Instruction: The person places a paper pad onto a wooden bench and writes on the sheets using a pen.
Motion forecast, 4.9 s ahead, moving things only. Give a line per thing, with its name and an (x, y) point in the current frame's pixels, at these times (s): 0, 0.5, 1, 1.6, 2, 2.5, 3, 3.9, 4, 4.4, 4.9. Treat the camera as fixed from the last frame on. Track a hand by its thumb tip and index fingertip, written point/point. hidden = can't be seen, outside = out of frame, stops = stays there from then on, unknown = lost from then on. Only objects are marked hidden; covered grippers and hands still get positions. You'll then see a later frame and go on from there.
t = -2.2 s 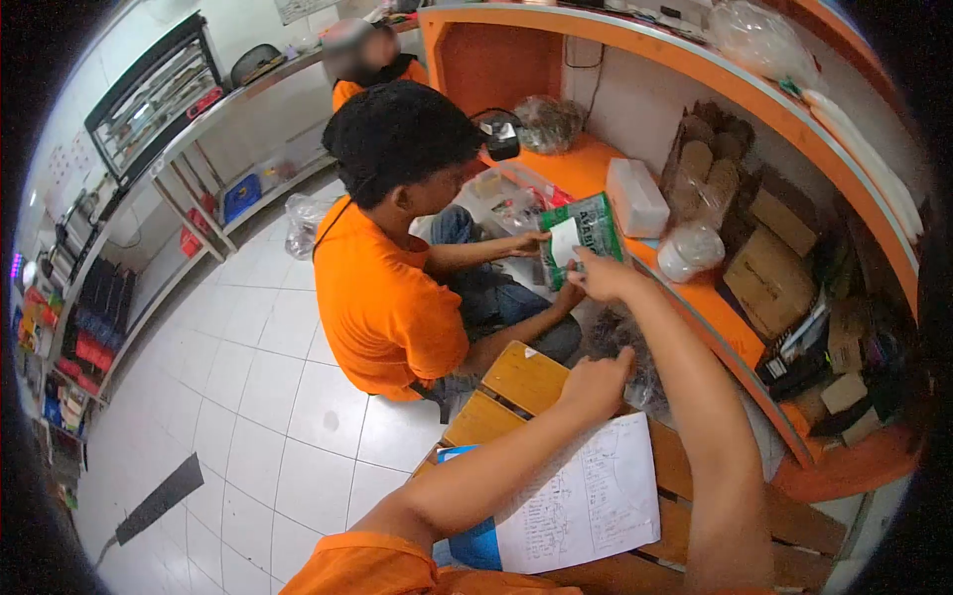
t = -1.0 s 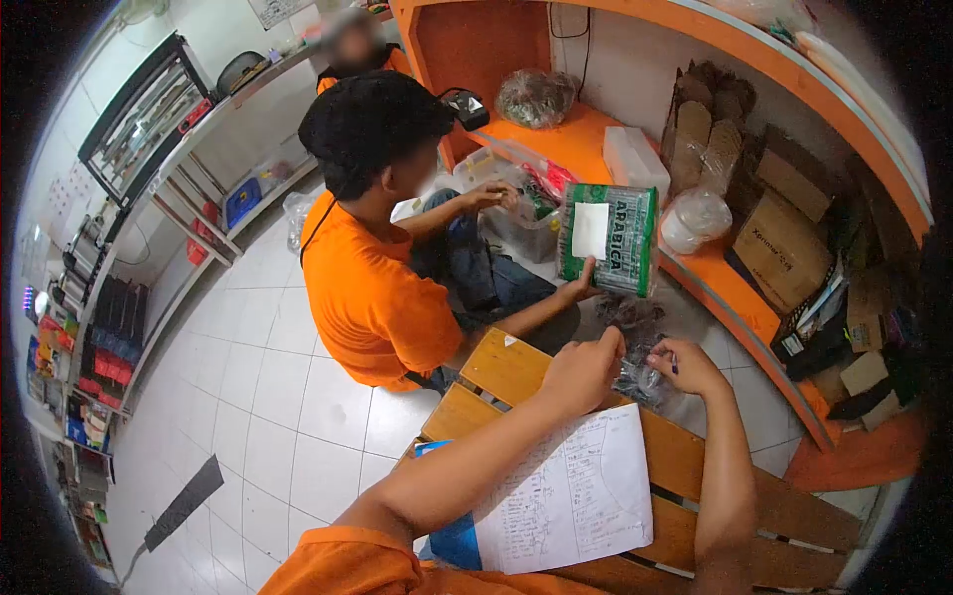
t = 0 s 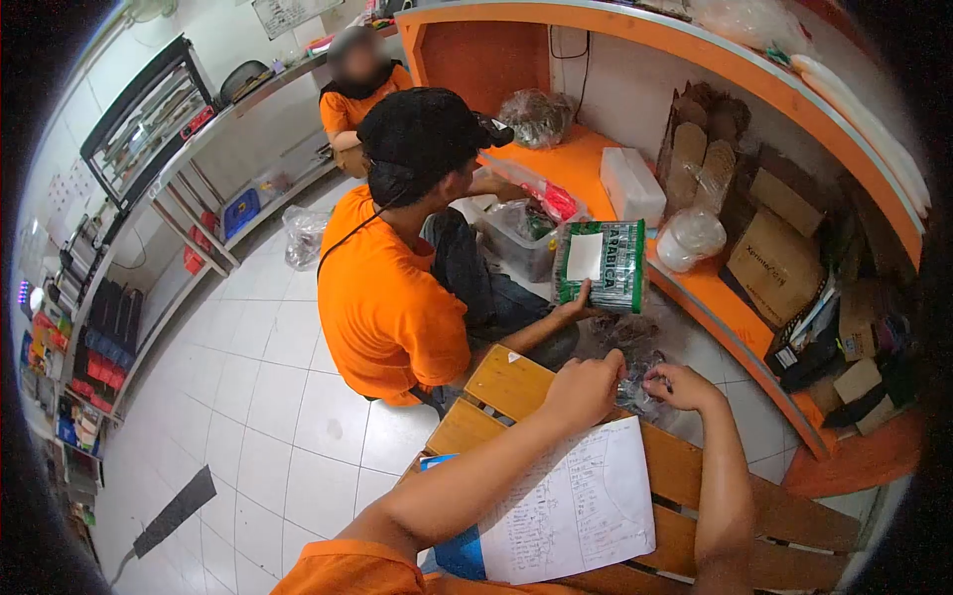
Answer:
purple ballpoint pen: (664, 384) (664, 384) (663, 385) (664, 385) (663, 385) (663, 385) (662, 385) (689, 349) (687, 372) (660, 489) (647, 483)
left hand: (611, 383)/(617, 371) (611, 385)/(616, 372) (611, 383)/(617, 370) (613, 379)/(617, 369) (613, 379)/(617, 370) (613, 378)/(616, 369) (613, 378)/(617, 368) (615, 394)/(616, 368) (617, 398)/(616, 367) (605, 341)/(599, 334) (596, 446)/(588, 422)
right hand: (644, 388)/(649, 382) (644, 390)/(648, 384) (644, 389)/(648, 385) (645, 390)/(649, 383) (645, 390)/(649, 383) (644, 392)/(648, 383) (643, 391)/(647, 385) (675, 337)/(678, 335) (704, 315)/(697, 316) (630, 476)/(643, 444) (610, 498)/(631, 459)

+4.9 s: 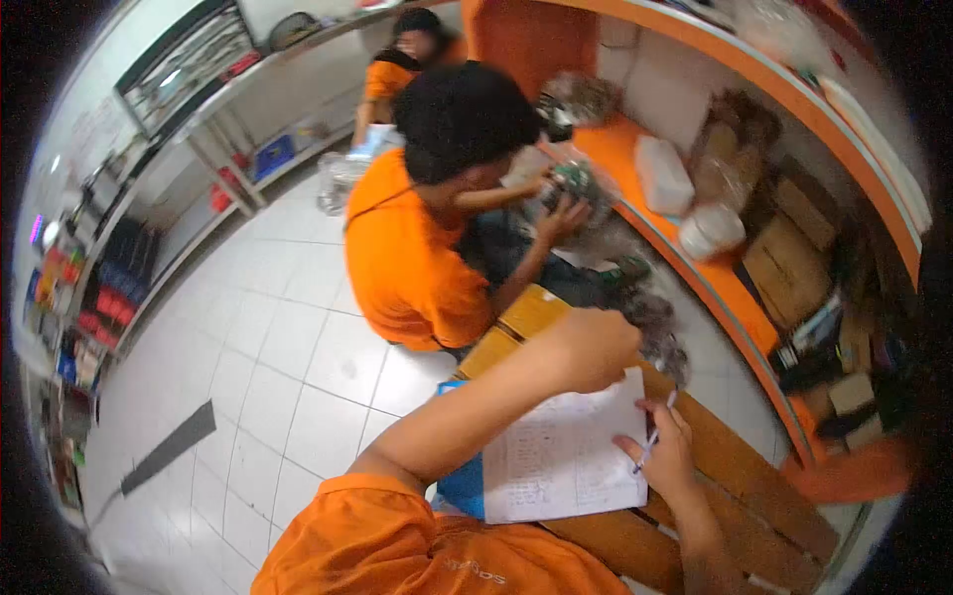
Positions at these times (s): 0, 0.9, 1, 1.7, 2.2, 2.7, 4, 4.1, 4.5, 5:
purple ballpoint pen: (655, 433) (647, 408) (653, 404) (652, 407) (645, 411) stops
left hand: (616, 381)/(610, 358) (582, 382)/(597, 370) (584, 382)/(602, 370) (590, 379)/(601, 371) stops
right hand: (619, 444)/(643, 407) (613, 393)/(626, 390) (615, 390)/(630, 389) (619, 390)/(629, 389) (615, 395)/(627, 393) (614, 395)/(626, 395) (617, 392)/(630, 395) stops

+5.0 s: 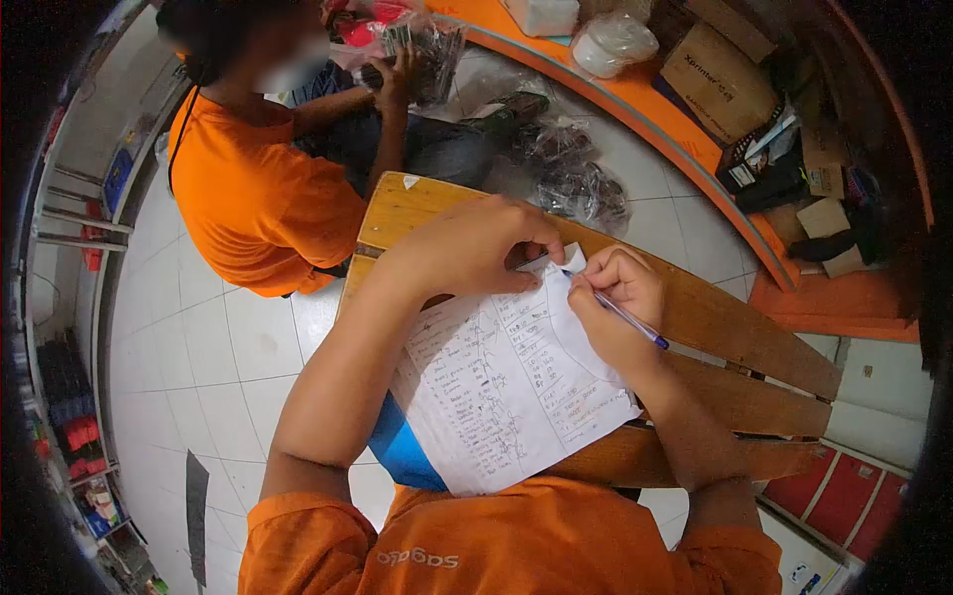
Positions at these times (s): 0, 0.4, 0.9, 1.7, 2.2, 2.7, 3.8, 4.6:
purple ballpoint pen: (619, 311) (621, 310) (622, 303) (606, 264) (570, 215) (627, 239) (668, 270) (667, 272)
left hand: (529, 287)/(554, 259) (529, 287)/(558, 254) (530, 287)/(559, 256) (622, 282)/(630, 257) (583, 226)/(582, 221) (594, 256)/(579, 221) (564, 278)/(549, 261) (560, 278)/(546, 258)
right hand: (572, 284)/(593, 287) (573, 283)/(595, 288) (578, 279)/(597, 283) (620, 276)/(629, 256) (617, 261)/(607, 268) (632, 249)/(626, 249) (617, 258)/(621, 250) (615, 259)/(619, 252)

